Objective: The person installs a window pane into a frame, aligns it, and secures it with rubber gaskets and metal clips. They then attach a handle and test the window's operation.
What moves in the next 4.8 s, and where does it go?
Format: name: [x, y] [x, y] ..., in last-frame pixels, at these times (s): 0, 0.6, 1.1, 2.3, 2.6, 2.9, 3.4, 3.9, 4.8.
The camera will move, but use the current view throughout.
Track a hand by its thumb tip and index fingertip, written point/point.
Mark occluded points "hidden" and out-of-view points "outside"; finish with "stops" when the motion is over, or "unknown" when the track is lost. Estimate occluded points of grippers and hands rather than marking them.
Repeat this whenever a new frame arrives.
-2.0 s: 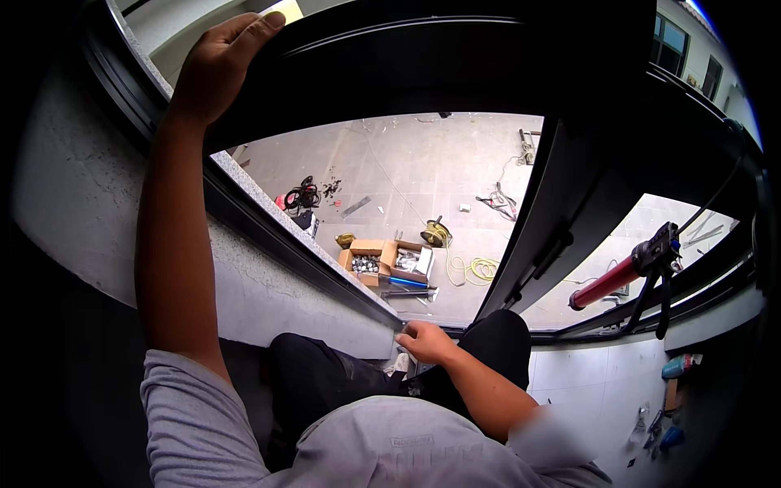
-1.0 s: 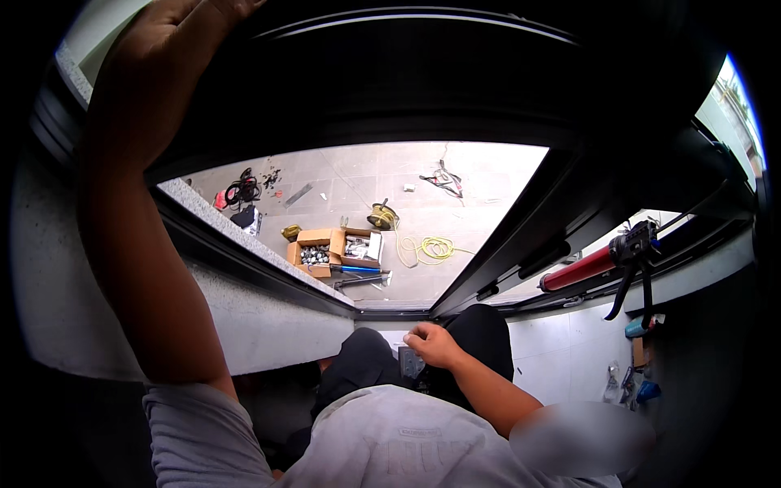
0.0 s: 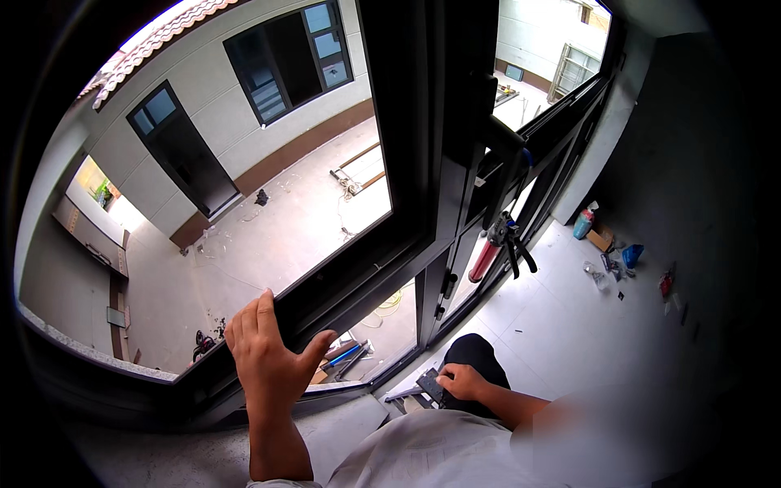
black-edged glass pane: hidden hidden [641, 358] [641, 358] [641, 358] [645, 341] [624, 352] [588, 330] [628, 332]
left hand: [333, 331]/[264, 297] [318, 318]/[262, 282] [274, 306]/[220, 260] [435, 382]/[420, 351] [500, 366]/[505, 346] [597, 292]/[568, 299] [611, 290]/[584, 289] [606, 302]/[585, 304] [513, 431]/[510, 397]
right hand: [438, 379]/[441, 378] [469, 382]/[470, 383] [467, 397]/[468, 398] [658, 413]/[647, 404] [623, 379]/[631, 367] [579, 363]/[596, 353] [572, 372]/[576, 366] [521, 368]/[501, 368] [592, 327]/[565, 337]

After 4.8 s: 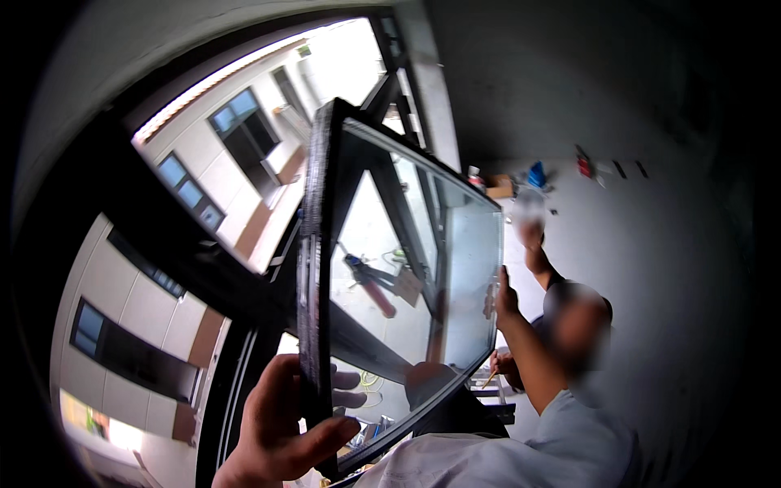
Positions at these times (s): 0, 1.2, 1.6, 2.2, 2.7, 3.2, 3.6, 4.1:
black-edged glass pane: [403, 274] [132, 468] [144, 454] [147, 474] [126, 471] [133, 449] [135, 451] [139, 428]
right hand: [502, 266]/[487, 292] [297, 203]/[307, 169] [284, 223]/[286, 197] [282, 231]/[285, 205] [251, 226]/[251, 185] [226, 99]/[194, 153] [239, 86]/[248, 62] [240, 83]/[244, 75]

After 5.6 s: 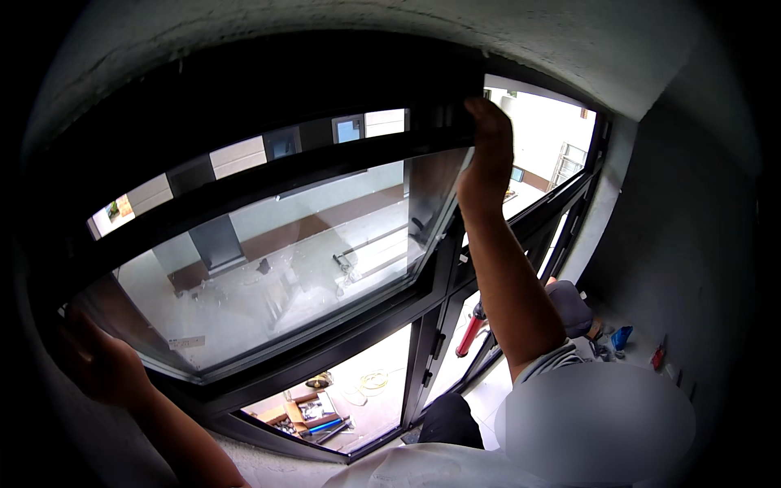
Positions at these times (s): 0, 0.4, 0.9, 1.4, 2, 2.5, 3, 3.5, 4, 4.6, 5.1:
black-edged glass pane: [287, 256] [296, 229] [283, 237] [283, 233] [282, 238] [287, 247] [280, 255] [266, 266] [266, 265] [264, 252] [259, 244]
small black plastic shim: hidden hidden hidden hidden hidden hidden hidden hidden [459, 252] [476, 235] [385, 246]
left hand: [85, 312]/[52, 294] [158, 263]/[123, 227] [194, 270]/[153, 238] [185, 258]/[145, 230] [188, 260]/[146, 233] [175, 277]/[131, 249] [160, 289]/[123, 264] [155, 300]/[118, 278] [155, 298]/[117, 275] [226, 291]/[208, 262] [369, 245]/[385, 190]
right hand: [477, 128]/[470, 101] [450, 115]/[473, 86] [359, 203]/[415, 151] [315, 171]/[374, 118] [329, 328]/[335, 315] [485, 276]/[484, 279] [462, 258]/[463, 255] [459, 265]/[456, 262] [462, 253]/[458, 244] [490, 238]/[483, 229] [389, 253]/[396, 245]

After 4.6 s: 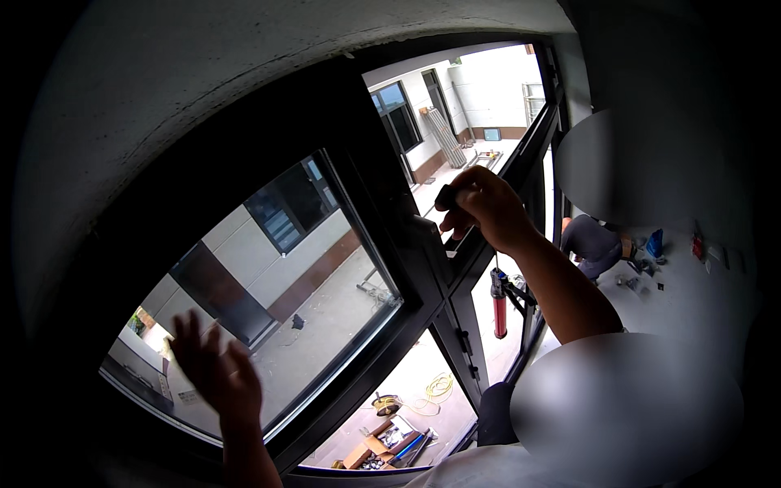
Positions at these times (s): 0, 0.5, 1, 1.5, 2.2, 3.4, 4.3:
black-edged glass pane: [256, 293] [251, 289] [246, 295] [246, 298] [247, 294] [238, 285] [242, 289]
small black plastic shim: [447, 198] [363, 245] [360, 256] [373, 244] [362, 223] [334, 139] hidden
left hand: [235, 341]/[210, 320] [352, 251]/[342, 194] [317, 269]/[299, 202] [314, 262]/[295, 198] [321, 260]/[306, 196] [317, 252]/[298, 191] [309, 259]/[292, 197]
right hand: [460, 194]/[450, 189] [370, 249]/[371, 238] [367, 261]/[370, 250] [377, 255]/[386, 248] [373, 230]/[376, 219] [348, 155]/[345, 147] [335, 157]/[338, 152]

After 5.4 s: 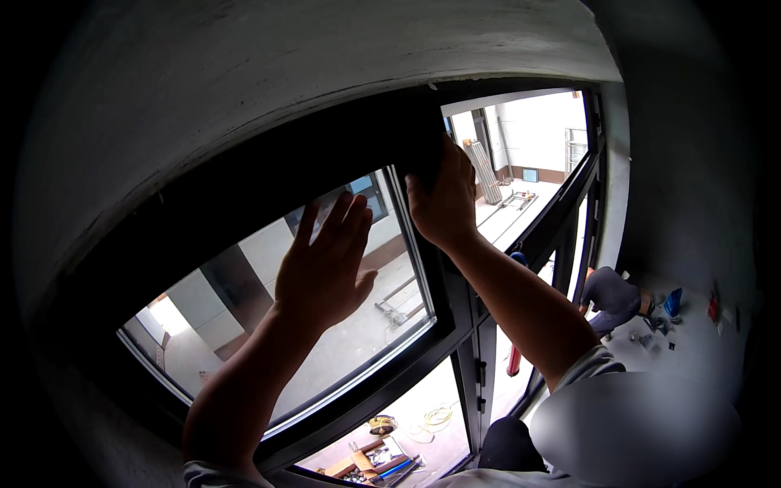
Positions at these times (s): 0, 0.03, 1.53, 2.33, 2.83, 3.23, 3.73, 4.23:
black-edged glass pane: [283, 296] [283, 298] [295, 302] [324, 295] [346, 340] [351, 341] [304, 359] [349, 337]
black window sash with handle: [437, 244] [437, 244] [437, 244] [437, 244] [448, 297] [454, 305] [380, 319] [427, 293]
left hand: [369, 271]/[363, 213] [370, 270]/[364, 213] [353, 232]/[330, 187] [342, 216]/[317, 179] [356, 258]/[330, 221] [315, 281]/[276, 244] [252, 306]/[214, 277] [301, 299]/[284, 272]
right hand: [416, 180]/[445, 135] [416, 179]/[446, 135] [361, 203]/[359, 165] [435, 264]/[443, 236] [467, 287]/[476, 289] [468, 323]/[476, 313] [485, 332]/[485, 322] [498, 307]/[491, 304]

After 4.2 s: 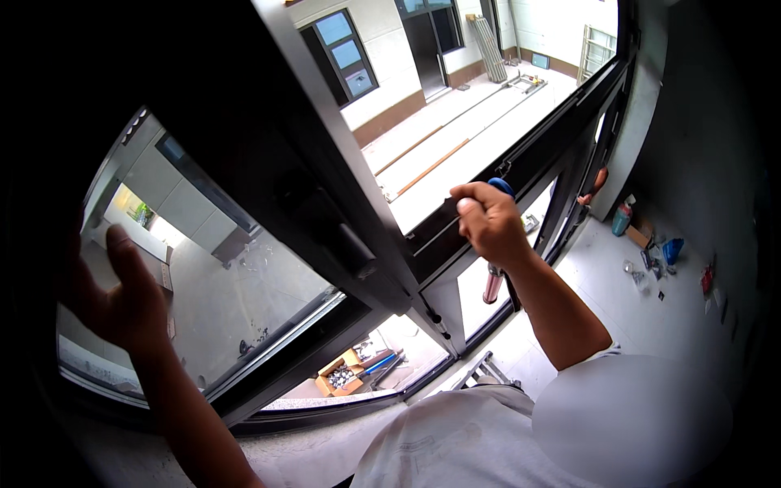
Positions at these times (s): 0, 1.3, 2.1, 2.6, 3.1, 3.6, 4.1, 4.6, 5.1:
black-edged glass pane: [183, 268] [172, 290] [165, 291] [166, 290] [188, 274] [193, 262] [196, 258] [167, 283] [167, 283]
black window sash with handle: [281, 189] [280, 227] [289, 199] stops
small black plastic shim: hidden hidden hidden hidden hidden hidden [448, 202] [217, 263] [185, 168]
left hand: [108, 233]/[75, 209] [153, 200]/[112, 167] [156, 203]/[113, 165] [158, 204]/[113, 166] [135, 202]/[95, 170] [137, 209]/[101, 181] [137, 207]/[100, 177] [209, 261]/[174, 228] [210, 220]/[192, 220]
right hand: [460, 205]/[450, 199] [166, 123]/[149, 127] [173, 125]/[148, 111] [176, 124]/[143, 114] [480, 124]/[482, 121] [434, 220]/[452, 198] [450, 190]/[455, 183] [250, 264]/[230, 246] [222, 169]/[186, 164]

